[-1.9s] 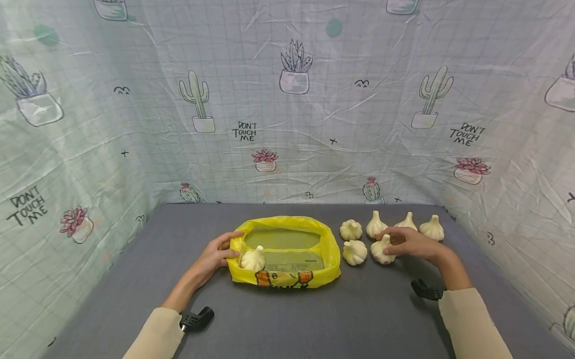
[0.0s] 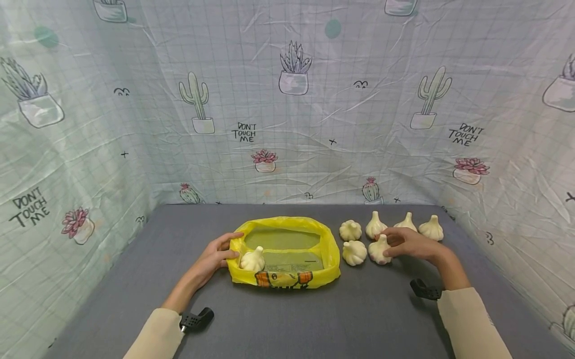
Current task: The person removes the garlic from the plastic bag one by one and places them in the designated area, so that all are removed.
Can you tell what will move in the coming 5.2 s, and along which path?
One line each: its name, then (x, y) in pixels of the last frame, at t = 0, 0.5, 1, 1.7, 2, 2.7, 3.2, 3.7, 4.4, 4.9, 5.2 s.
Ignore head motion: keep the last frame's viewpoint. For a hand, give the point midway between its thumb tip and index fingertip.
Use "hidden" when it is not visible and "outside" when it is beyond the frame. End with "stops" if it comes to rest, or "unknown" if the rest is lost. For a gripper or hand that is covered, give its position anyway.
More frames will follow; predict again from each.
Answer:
right hand: (379, 246) (382, 244) (383, 241) (375, 233) (373, 232) (368, 231) (359, 232) (347, 234) (310, 236) (289, 237) (278, 237)

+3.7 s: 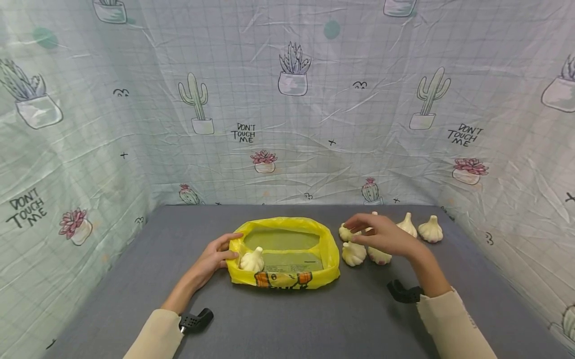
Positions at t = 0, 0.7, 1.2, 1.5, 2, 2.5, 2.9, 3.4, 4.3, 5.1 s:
white garlic bulb: (252, 261) (252, 261) (252, 261) (252, 261) (252, 261) (252, 261) (251, 260) (252, 260) (253, 259) (261, 245)
right hand: (346, 235) (310, 237) (288, 238) (277, 237) (266, 245) (257, 254) (256, 252) (246, 256) (244, 260) (254, 247)

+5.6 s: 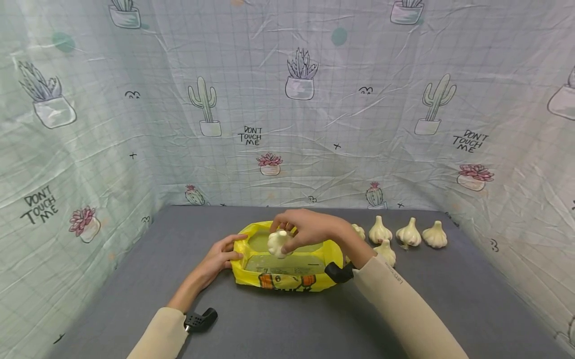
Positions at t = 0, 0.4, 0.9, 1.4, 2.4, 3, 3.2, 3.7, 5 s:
white garlic bulb: (280, 243) (294, 246) (314, 244) (337, 244) (357, 241) (365, 239) (370, 237) (380, 235) (404, 235)
right hand: (273, 244) (286, 248) (307, 244) (331, 242) (353, 240) (361, 238) (365, 237) (375, 233) (401, 232)

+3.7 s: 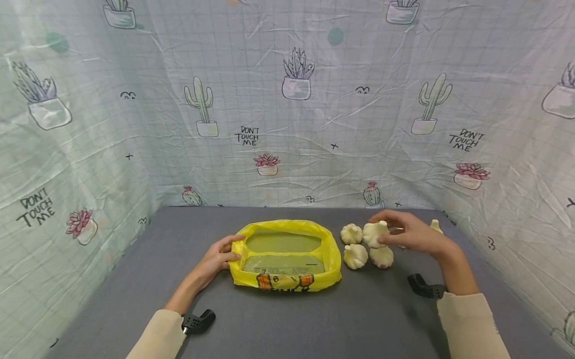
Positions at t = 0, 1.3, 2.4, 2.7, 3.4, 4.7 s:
white garlic bulb: (376, 234) (401, 234) (409, 247) (409, 251) stops
right hand: (372, 232) (398, 231) (407, 244) (406, 247) (406, 253) (412, 252)

